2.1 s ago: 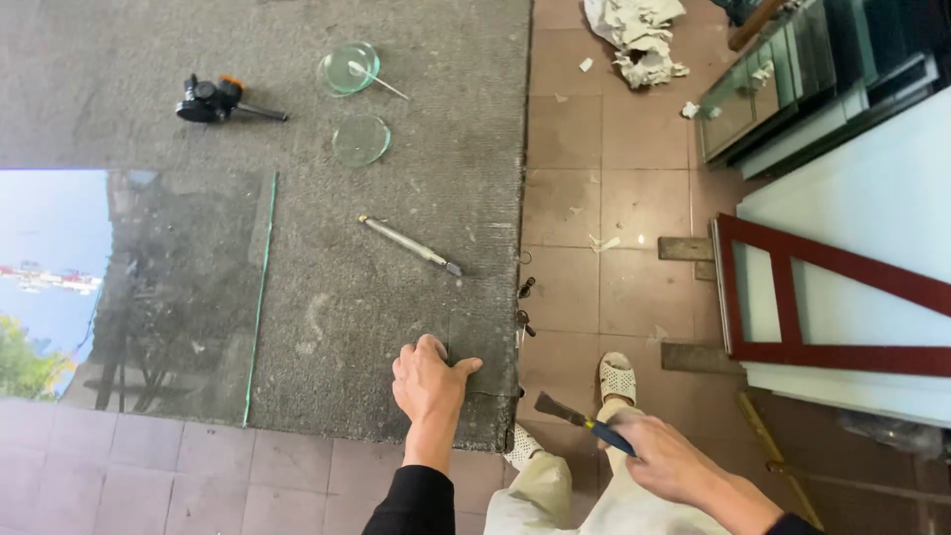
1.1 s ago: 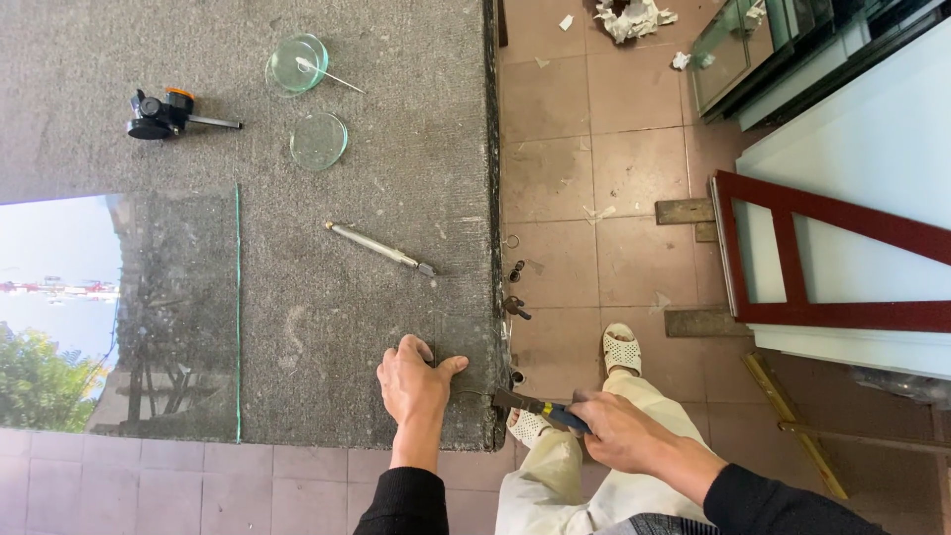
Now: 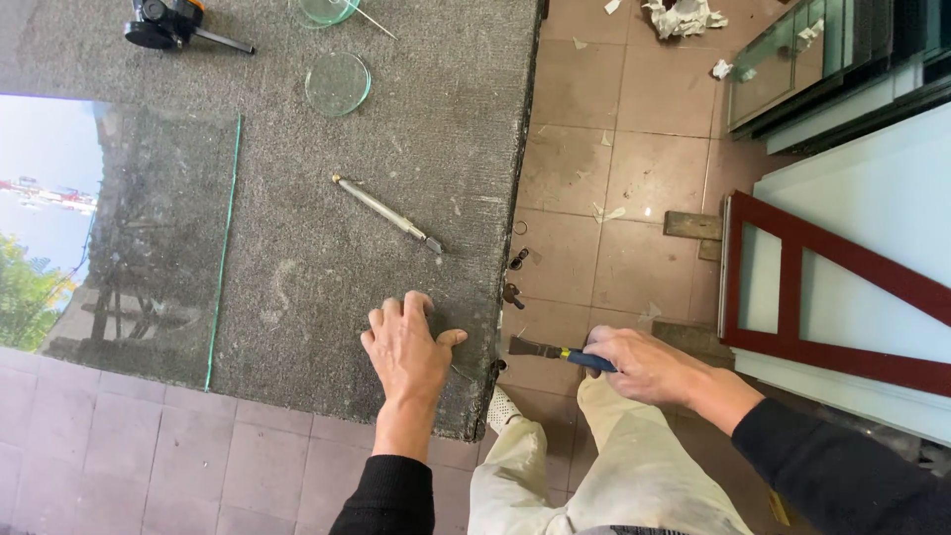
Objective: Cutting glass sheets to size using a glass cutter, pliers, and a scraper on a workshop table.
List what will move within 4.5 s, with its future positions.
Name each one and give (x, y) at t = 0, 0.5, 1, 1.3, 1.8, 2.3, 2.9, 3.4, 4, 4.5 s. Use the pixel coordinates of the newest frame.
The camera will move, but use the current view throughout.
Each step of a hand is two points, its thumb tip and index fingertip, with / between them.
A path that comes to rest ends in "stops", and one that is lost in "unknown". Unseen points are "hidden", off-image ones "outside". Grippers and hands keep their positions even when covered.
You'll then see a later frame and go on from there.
blue-handled pliers: (568, 355) (565, 350) (570, 357) (556, 405) (570, 413) (550, 389) (552, 389) (549, 417) (549, 403) (543, 390)
small round-scored clear glass piece: (458, 339) (460, 325) (460, 331) (457, 366) (446, 353) (447, 341) (449, 343) (453, 372) (447, 353) (447, 350)
left hand: (462, 336)/(428, 315) (459, 336)/(419, 317) (457, 338)/(396, 319) (443, 378)/(436, 382) (444, 350)/(430, 345) (450, 347)/(402, 322) (451, 348)/(403, 323) (438, 371)/(434, 371) (449, 348)/(407, 313) (451, 348)/(398, 315)
right hand: (613, 376)/(599, 377) (610, 369)/(599, 373) (605, 377)/(601, 387) (594, 432)/(586, 443) (615, 441)/(594, 440) (593, 412)/(583, 419) (591, 406)/(582, 417) (592, 442)/(581, 453) (591, 427)/(577, 432) (582, 410)/(576, 416)

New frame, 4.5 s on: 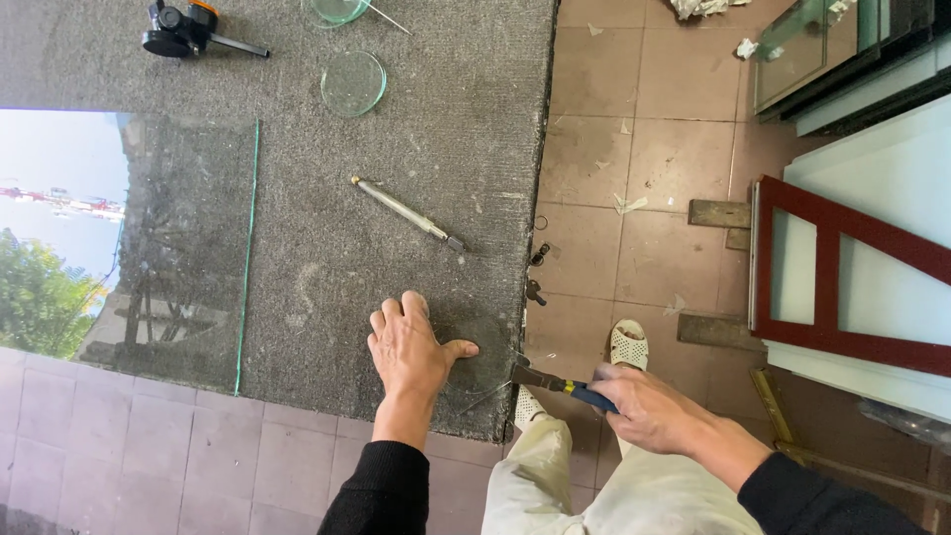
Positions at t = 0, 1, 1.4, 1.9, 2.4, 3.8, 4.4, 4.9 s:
blue-handled pliers: (574, 388) (612, 417) (578, 388) (577, 382) (600, 389) (454, 153) stops
silver pen-style glass cutter: (406, 213) (406, 213) (406, 213) (406, 213) (406, 213) (400, 201) (437, 335) (434, 344)
small round-scored clear glass piece: (473, 349) (464, 348) (470, 342) (472, 340) (473, 343) (367, 370) (381, 369) (379, 372)
left hand: (476, 347)/(422, 315) (466, 349)/(448, 342) (480, 349)/(432, 322) (480, 348)/(431, 322) (482, 348)/(434, 324) (357, 408)/(354, 435) (378, 376)/(354, 417) (376, 377)/(352, 419)
right hand: (615, 407)/(609, 414) (656, 448)/(639, 447) (618, 416)/(609, 420) (618, 402)/(612, 409) (636, 407)/(629, 414) (397, 232)/(426, 218) (393, 361)/(397, 361) (386, 365)/(402, 371)

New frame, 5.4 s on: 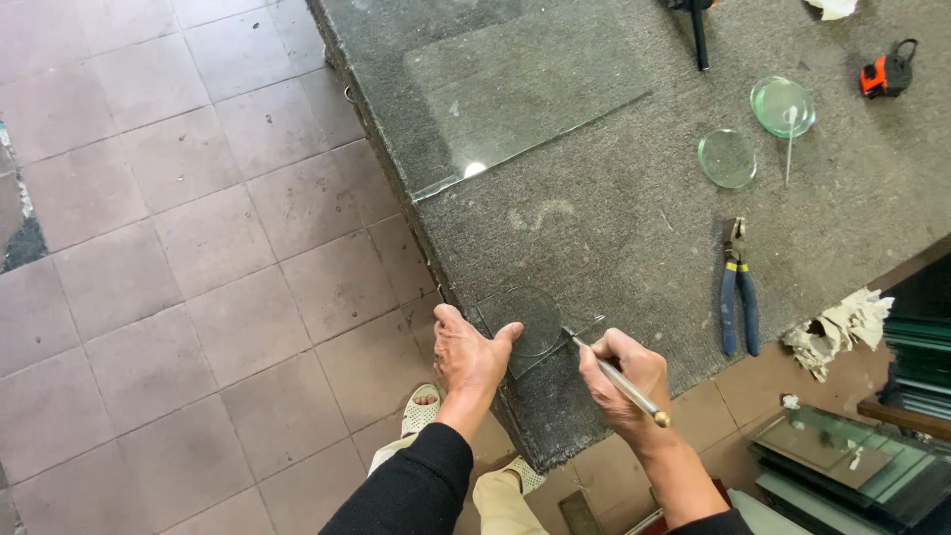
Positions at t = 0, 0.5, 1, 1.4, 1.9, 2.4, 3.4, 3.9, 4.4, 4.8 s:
silver pen-style glass cutter: (617, 377) (660, 428) outside outside outside outside (830, 480) (784, 405) (748, 345) (724, 306)
small round-scored clear glass piece: (526, 325) (545, 320) (559, 357) (723, 481) (803, 498) (817, 475) (783, 430) (725, 168) (745, 155) (744, 160)
left hand: (520, 326)/(460, 321) (537, 335)/(507, 287) (555, 344)/(545, 338) (703, 459)/(707, 469) (777, 477)/(784, 484) (788, 468)/(789, 471) (781, 449)/(761, 442) (707, 164)/(705, 152) (739, 186)/(762, 118) (736, 196)/(763, 149)
right hand: (584, 349)/(601, 374) (622, 410)/(620, 414) outside outside outside outside (805, 475)/(792, 473) unknown

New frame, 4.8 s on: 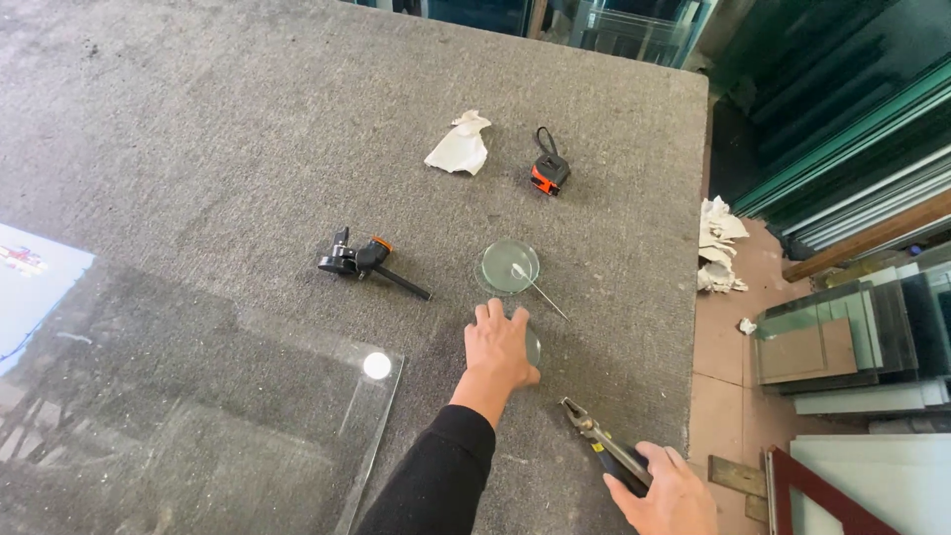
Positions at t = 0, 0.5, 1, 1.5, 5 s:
blue-handled pliers: (606, 446) (622, 294) stops
silver pen-style glass cutter: (621, 458) (640, 298) (593, 310) (588, 308) (585, 310)
cotton swab: (541, 291) (541, 291) (541, 291) (583, 267) (603, 291)
large rectangular glass sheet: (171, 409) (171, 409) (171, 409) (171, 409) (297, 460)
left hand: (537, 378)/(519, 321) (547, 379)/(513, 327) (554, 371)/(515, 320) (541, 301)/(486, 253) unknown
right hand: (613, 476)/(642, 446) (618, 314)/(647, 309) (599, 329)/(600, 302) (585, 296)/(591, 306) outside

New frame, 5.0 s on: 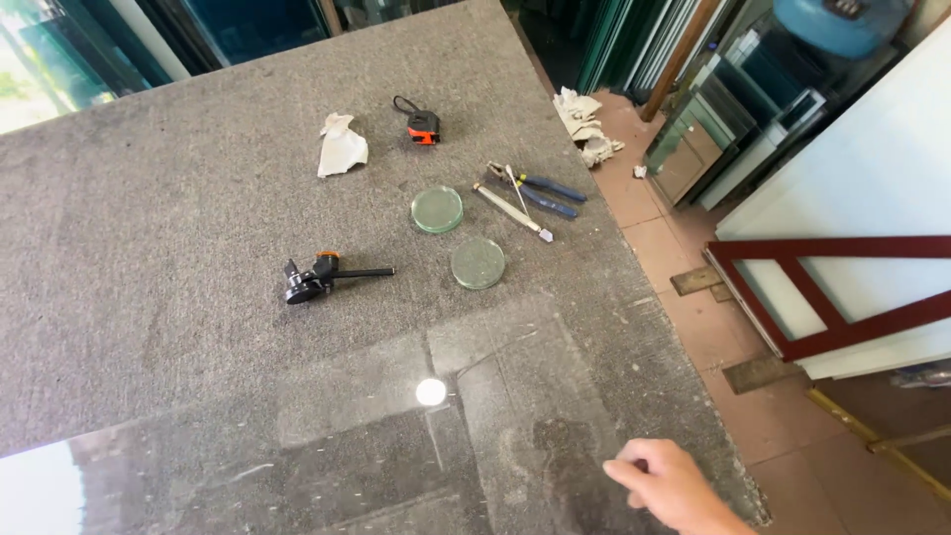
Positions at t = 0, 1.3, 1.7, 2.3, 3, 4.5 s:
black and orange circle cutter: (318, 276) (318, 276) (315, 300) (602, 476) (712, 512) (607, 323)
large rectangular glass sheet: (371, 438) (499, 339) stops

